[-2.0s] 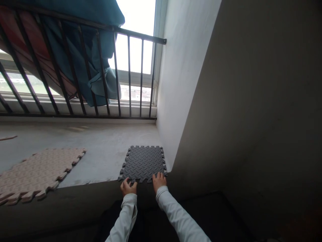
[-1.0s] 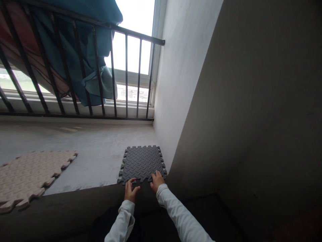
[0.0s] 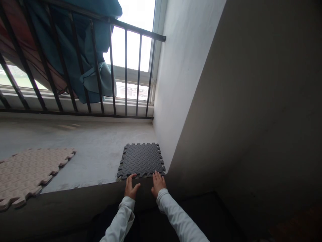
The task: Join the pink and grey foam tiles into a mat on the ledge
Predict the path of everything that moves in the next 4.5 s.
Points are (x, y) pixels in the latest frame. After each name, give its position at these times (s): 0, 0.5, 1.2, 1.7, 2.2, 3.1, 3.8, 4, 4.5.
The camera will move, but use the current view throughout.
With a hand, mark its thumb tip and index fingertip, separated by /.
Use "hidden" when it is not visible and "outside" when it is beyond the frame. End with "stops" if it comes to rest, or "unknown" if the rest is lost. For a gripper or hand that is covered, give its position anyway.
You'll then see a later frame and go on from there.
pink foam tile: (27, 171) (27, 171) (27, 171) (27, 171) (27, 171) hidden (15, 172) (31, 168) (100, 167)
left hand: (137, 182)/(135, 175) (138, 181)/(137, 174) (130, 198)/(128, 182) unknown
right hand: (152, 189)/(153, 174) (153, 186)/(153, 171) (153, 186)/(153, 171) (153, 185)/(153, 171) (154, 181)/(152, 169) (152, 171)/(154, 168) (151, 170)/(153, 165) (151, 171)/(155, 162) (151, 171)/(155, 161)

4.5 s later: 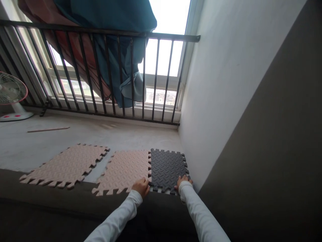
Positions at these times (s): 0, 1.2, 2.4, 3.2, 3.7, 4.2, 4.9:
pink foam tile: (126, 170) (126, 163) stops
left hand: (147, 186)/(148, 183) (138, 183)/(142, 178) (142, 182)/(144, 173) (148, 168)/(148, 167) (147, 164)/(149, 163) (147, 165)/(149, 158) (150, 161)/(151, 156)

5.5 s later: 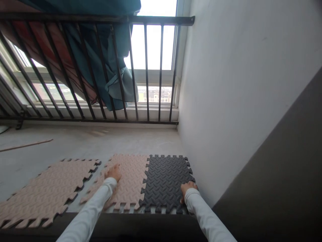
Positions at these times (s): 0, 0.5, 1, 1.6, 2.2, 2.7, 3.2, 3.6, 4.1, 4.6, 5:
pink foam tile: (48, 190) (49, 188) (49, 187) (146, 167) (158, 168) (148, 165) (153, 157) (163, 146) (164, 143) stops
right hand: (183, 208)/(182, 189) (183, 206)/(181, 188) (183, 207)/(181, 188) (183, 205)/(181, 188) (183, 205)/(183, 187) (147, 201)/(148, 184) (155, 173)/(154, 174) (165, 159)/(165, 160) (170, 154)/(169, 156) stops

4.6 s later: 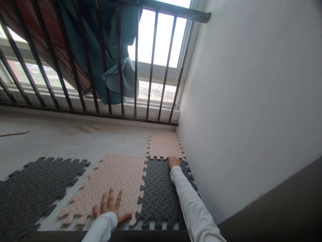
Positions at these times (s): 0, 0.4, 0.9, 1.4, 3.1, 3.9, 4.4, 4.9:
right hand: (171, 158)/(170, 159) (171, 156)/(169, 157) (169, 161)/(169, 160) (174, 160)/(175, 159) (179, 164)/(177, 159) (166, 166)/(163, 158) (160, 167)/(159, 156) (153, 165)/(152, 158)

